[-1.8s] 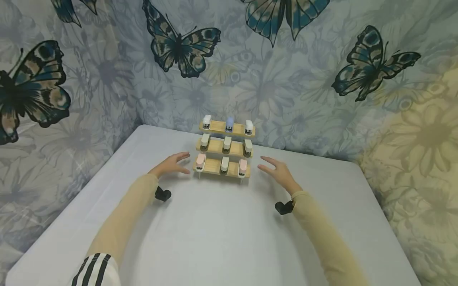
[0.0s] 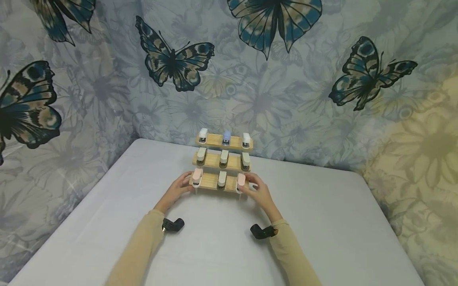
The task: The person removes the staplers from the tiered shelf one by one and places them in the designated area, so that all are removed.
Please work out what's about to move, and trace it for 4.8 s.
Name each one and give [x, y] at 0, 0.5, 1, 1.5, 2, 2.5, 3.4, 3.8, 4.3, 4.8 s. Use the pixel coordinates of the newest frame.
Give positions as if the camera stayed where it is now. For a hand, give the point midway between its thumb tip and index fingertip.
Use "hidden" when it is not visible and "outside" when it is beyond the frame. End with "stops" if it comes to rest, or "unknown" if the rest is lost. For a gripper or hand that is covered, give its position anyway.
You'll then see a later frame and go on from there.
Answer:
pink mini stapler: [240, 183] [245, 184] [252, 186] [263, 188] [268, 190] stops
right hand: [248, 180] [252, 182] [260, 185] [272, 187] [276, 189] [274, 192] stops

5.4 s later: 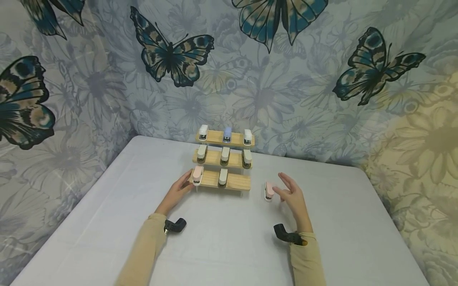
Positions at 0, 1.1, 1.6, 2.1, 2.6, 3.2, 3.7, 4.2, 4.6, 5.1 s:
pale green mini stapler: [223, 177] [223, 177] [223, 177] [223, 176] [225, 180] [233, 186] [250, 188] [269, 189] [280, 191] [286, 192]
right hand: [284, 180] [235, 188] [231, 176] [230, 175] [230, 177] [240, 182] [257, 185] [276, 187] [288, 188] [293, 189]

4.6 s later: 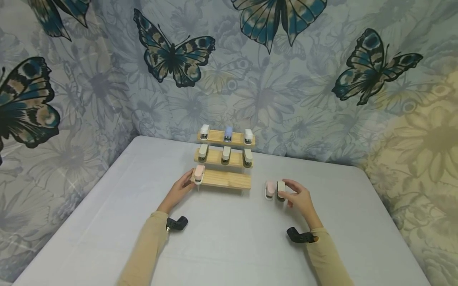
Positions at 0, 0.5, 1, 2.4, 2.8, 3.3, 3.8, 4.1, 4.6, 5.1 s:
right hand: [288, 187] [293, 187] [294, 188] [296, 190] [295, 185] [276, 181] [257, 182] [247, 180] [234, 176] [224, 177]

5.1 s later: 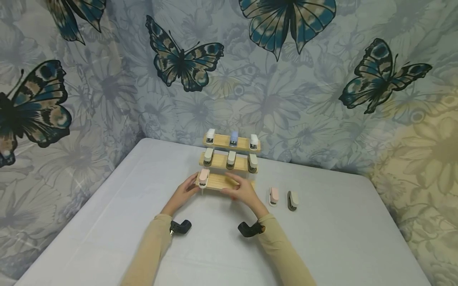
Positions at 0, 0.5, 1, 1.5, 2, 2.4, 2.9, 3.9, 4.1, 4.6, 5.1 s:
pink mini stapler: [204, 177] [204, 177] [204, 177] [203, 176] [204, 177] [206, 178] [212, 186] [234, 191] [240, 191] [267, 188] [277, 186]
right hand: [229, 181] [217, 180] [211, 174] [210, 174] [211, 175] [212, 178] [219, 185] [243, 190] [249, 190] [274, 186] [286, 185]

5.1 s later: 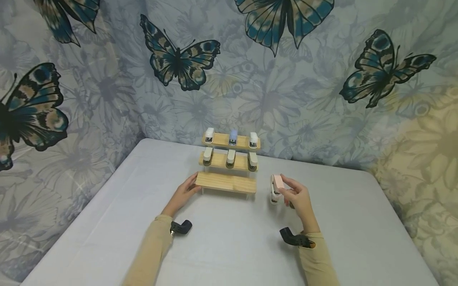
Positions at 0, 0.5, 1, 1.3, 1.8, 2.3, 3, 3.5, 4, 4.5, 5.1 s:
pink mini stapler: [277, 184] [295, 184] [306, 188] [314, 190] [313, 198] [314, 201] stops
right hand: [287, 183] [305, 182] [315, 184] [323, 187] [323, 194] [323, 197] [324, 199] [325, 200] [330, 196] [325, 186] [303, 179]

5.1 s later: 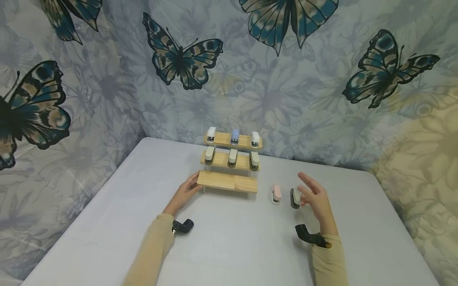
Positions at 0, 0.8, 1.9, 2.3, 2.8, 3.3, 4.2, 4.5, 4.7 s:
pale green mini stapler: [254, 160] [254, 160] [254, 160] [255, 161] [257, 164] [261, 172] [269, 197] [273, 210] [274, 214]
right hand: [305, 179] [273, 161] [262, 156] [262, 157] [264, 161] [268, 168] [277, 194] [280, 206] [282, 211]

